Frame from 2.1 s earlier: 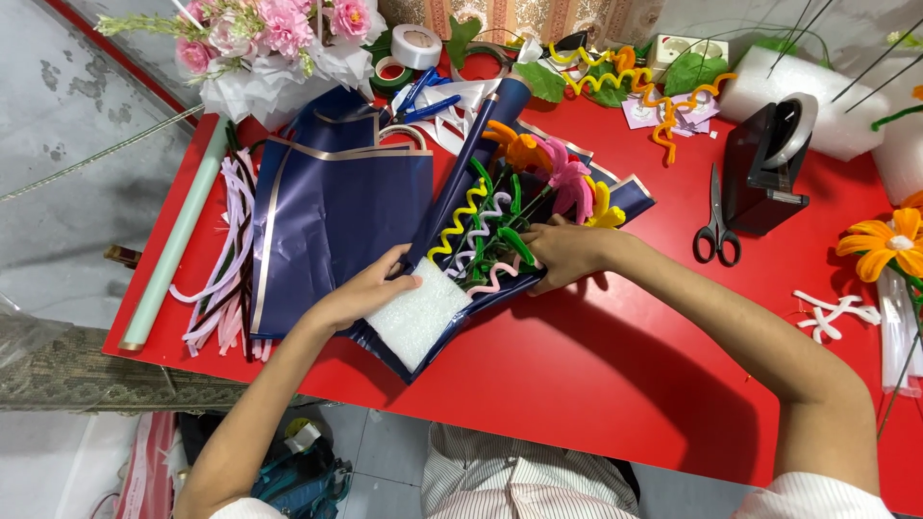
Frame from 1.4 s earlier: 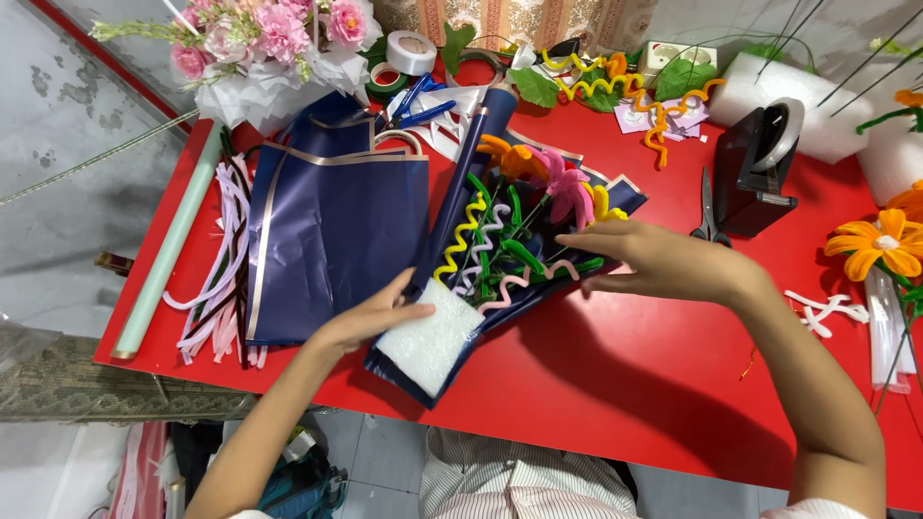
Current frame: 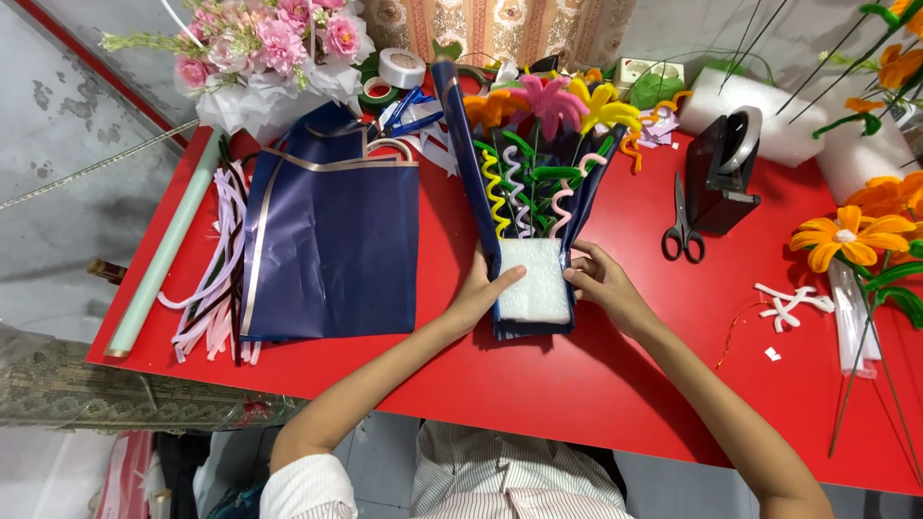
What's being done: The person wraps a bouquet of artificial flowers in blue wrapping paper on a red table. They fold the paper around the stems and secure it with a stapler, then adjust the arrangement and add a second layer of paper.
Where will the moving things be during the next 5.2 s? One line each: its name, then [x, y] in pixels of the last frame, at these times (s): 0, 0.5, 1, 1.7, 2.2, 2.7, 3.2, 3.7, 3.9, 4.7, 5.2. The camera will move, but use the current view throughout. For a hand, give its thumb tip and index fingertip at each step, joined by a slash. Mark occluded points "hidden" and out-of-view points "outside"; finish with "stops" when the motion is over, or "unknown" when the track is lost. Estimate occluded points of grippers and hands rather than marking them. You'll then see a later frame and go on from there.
blue wrapping paper sheet with gold border: [332, 248] [332, 248] [335, 246] [296, 233] [359, 215] [581, 281] [630, 311] [643, 322] stops
left hand: [532, 267]/[488, 234] [485, 245]/[475, 236] [286, 259]/[243, 231] [222, 233]/[218, 231] [251, 251]/[247, 246] [497, 290]/[507, 250] [563, 343]/[593, 295] [607, 365]/[599, 361] [584, 369]/[603, 366] [645, 384]/[632, 362] [662, 369]/[651, 354]
right hand: [568, 273]/[567, 241] [563, 271]/[570, 237] [586, 252]/[578, 239] [590, 254]/[580, 241] [605, 251]/[601, 234] [651, 332]/[647, 290] [693, 333]/[668, 307] [654, 357]/[643, 337] [636, 381]/[629, 352] [644, 391]/[635, 345] [659, 377]/[656, 340]

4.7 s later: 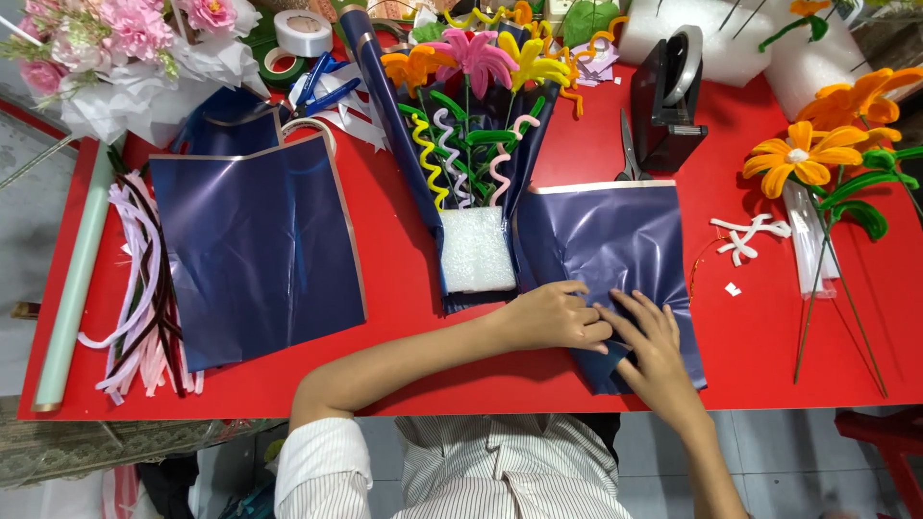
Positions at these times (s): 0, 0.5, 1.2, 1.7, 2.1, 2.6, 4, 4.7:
left hand: [609, 349]/[595, 328] [624, 332]/[613, 317] [588, 378]/[612, 354] [593, 361]/[614, 348] [612, 317]/[603, 273] [604, 319]/[596, 268] [600, 326]/[597, 262] [602, 325]/[592, 258]
right hand: [612, 353]/[597, 309] [625, 336]/[618, 301] [641, 323]/[624, 292] [626, 329]/[610, 306] [628, 329]/[611, 304] [618, 325]/[605, 298] [618, 322]/[610, 295] [620, 321]/[612, 296]

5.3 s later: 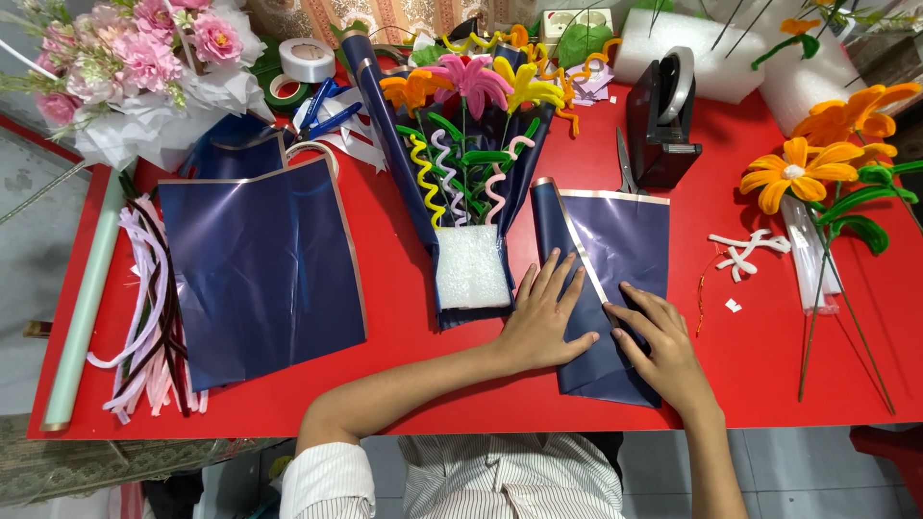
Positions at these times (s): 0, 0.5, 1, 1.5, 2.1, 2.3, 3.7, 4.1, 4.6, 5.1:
small piece of clear tape: hidden hidden hidden hidden hidden hidden [680, 152] [684, 154] [700, 179] [632, 242]
right hand: [614, 331]/[605, 308] [621, 329]/[609, 304] [699, 146]/[691, 134] [684, 135]/[677, 137] [689, 144]/[678, 147] [688, 147]/[677, 152] [682, 153]/[680, 161] [684, 156]/[688, 163] [699, 184]/[701, 181] [638, 247]/[629, 231]

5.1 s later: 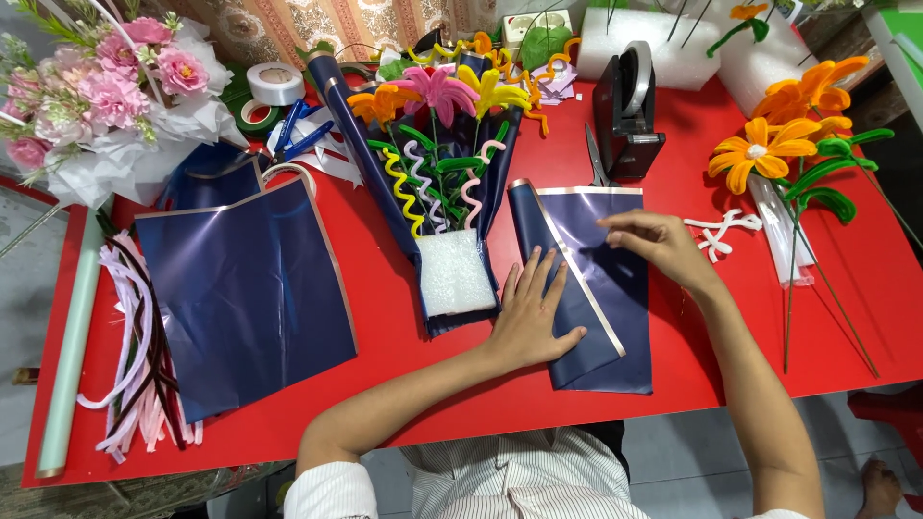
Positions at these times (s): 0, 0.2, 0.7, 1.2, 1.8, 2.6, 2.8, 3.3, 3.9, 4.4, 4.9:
small piece of clear tape: [606, 235] [600, 259] [585, 270] [582, 277] [578, 280] [582, 276] [583, 274] [583, 274] [583, 274] [583, 274] [502, 264]
left hand: [585, 332]/[567, 266] [584, 332]/[566, 260] [583, 331]/[571, 260] [584, 332]/[583, 275] [583, 330]/[578, 284] [584, 331]/[581, 280] [584, 330]/[580, 278] [583, 331]/[579, 277] [583, 331]/[579, 279] [585, 323]/[582, 271] [554, 289]/[568, 244]
right hand: [612, 240]/[602, 225] [605, 258]/[600, 192] [597, 274]/[579, 207] [593, 279]/[580, 206] [587, 278]/[568, 214] [594, 279]/[591, 206] [599, 280]/[591, 211] [597, 280]/[591, 210] [590, 277]/[586, 209] [599, 266]/[590, 222] [589, 264]/[577, 227]

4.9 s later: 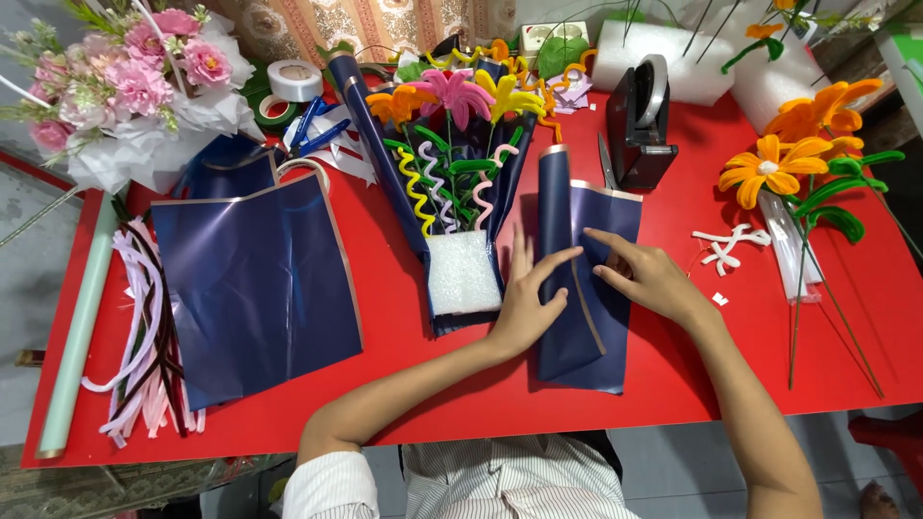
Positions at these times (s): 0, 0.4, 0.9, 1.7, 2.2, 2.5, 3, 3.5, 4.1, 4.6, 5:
blue wrapping paper sheet with gold border: [584, 277] [563, 228] [343, 231] [349, 277] [373, 273] [401, 268] [392, 249] [403, 240] [415, 229] [414, 230] [407, 242]
small piece of clear tape: [512, 266] [445, 254] [356, 238] hidden hidden hidden hidden hidden hidden hidden hidden
left hand: [562, 293]/[579, 248] [549, 269]/[553, 208] [343, 277]/[299, 226] [355, 297]/[310, 252] [387, 285]/[354, 244] [421, 291]/[385, 247] [420, 273]/[384, 237] [418, 278]/[394, 247] [446, 285]/[427, 273] [445, 286]/[430, 272] [445, 287]/[408, 253]
right hand: [598, 270]/[587, 233] [634, 232]/[635, 198] [626, 237]/[619, 209] [497, 229]/[506, 225] [476, 235]/[488, 232] [500, 226]/[509, 226] [504, 245]/[510, 242] [502, 248]/[508, 243] [498, 254]/[510, 238] stops

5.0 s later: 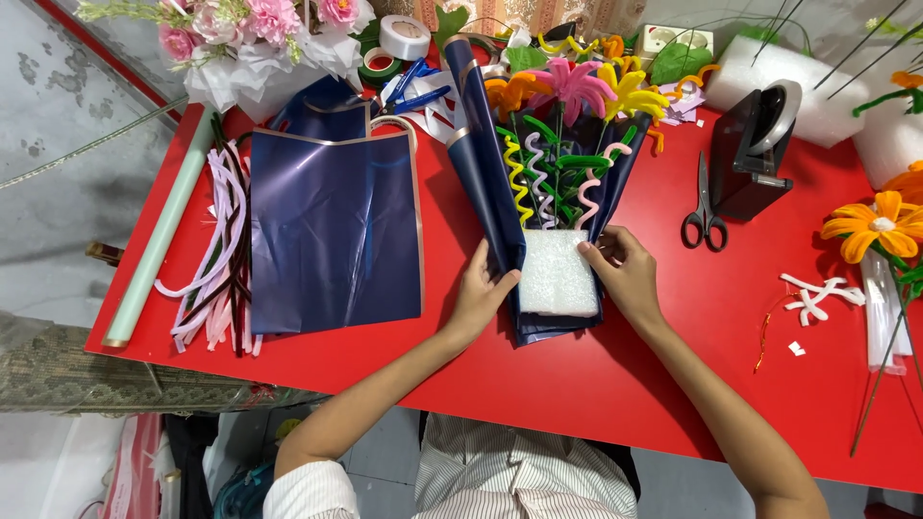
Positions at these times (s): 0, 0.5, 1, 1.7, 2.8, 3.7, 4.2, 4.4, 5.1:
left hand: [522, 272]/[488, 231] [514, 278]/[470, 229] [525, 273]/[483, 226] [528, 273]/[485, 224] [516, 267]/[492, 222] [504, 253]/[487, 229] [494, 252]/[467, 217] [495, 252]/[461, 216] [501, 252]/[483, 231]
right hand: [583, 246]/[596, 233] [594, 238]/[606, 224] [588, 241]/[600, 226] [586, 243]/[598, 230] [572, 259]/[588, 225] [584, 262]/[592, 218] [581, 263]/[590, 221] [581, 258]/[590, 231] [548, 289]/[543, 265]

